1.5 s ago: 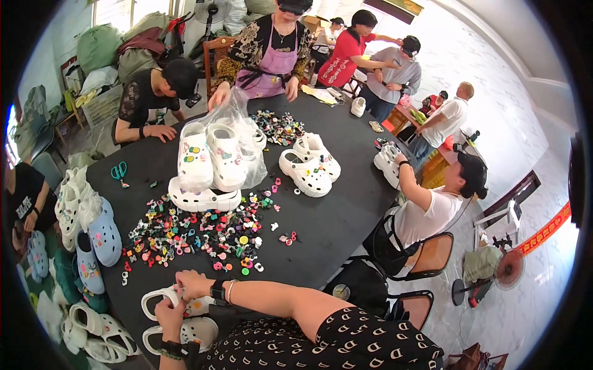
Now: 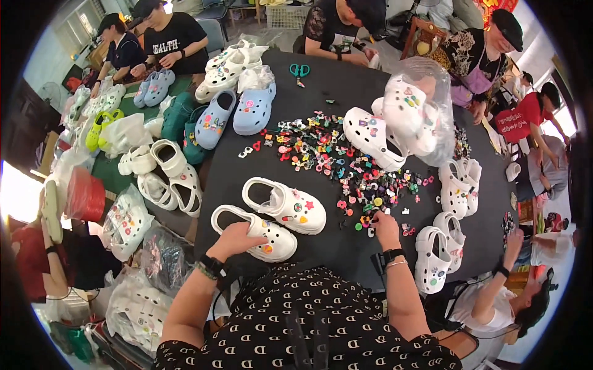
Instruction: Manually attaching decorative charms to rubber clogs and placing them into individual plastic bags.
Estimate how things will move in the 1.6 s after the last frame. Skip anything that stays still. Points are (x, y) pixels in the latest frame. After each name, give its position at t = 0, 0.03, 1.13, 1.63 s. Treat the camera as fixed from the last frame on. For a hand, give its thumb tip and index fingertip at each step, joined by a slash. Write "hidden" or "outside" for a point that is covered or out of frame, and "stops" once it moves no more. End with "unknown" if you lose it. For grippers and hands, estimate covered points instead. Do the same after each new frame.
white clog with orange charm: (257, 235) (257, 235) (267, 246) (267, 247)
left hand: (264, 237)/(257, 230) (265, 236)/(258, 230) (281, 242)/(282, 236) (285, 245)/(287, 239)
right hand: (373, 224)/(377, 218) (373, 224)/(376, 218) (293, 247)/(298, 244) (294, 234)/(291, 219)

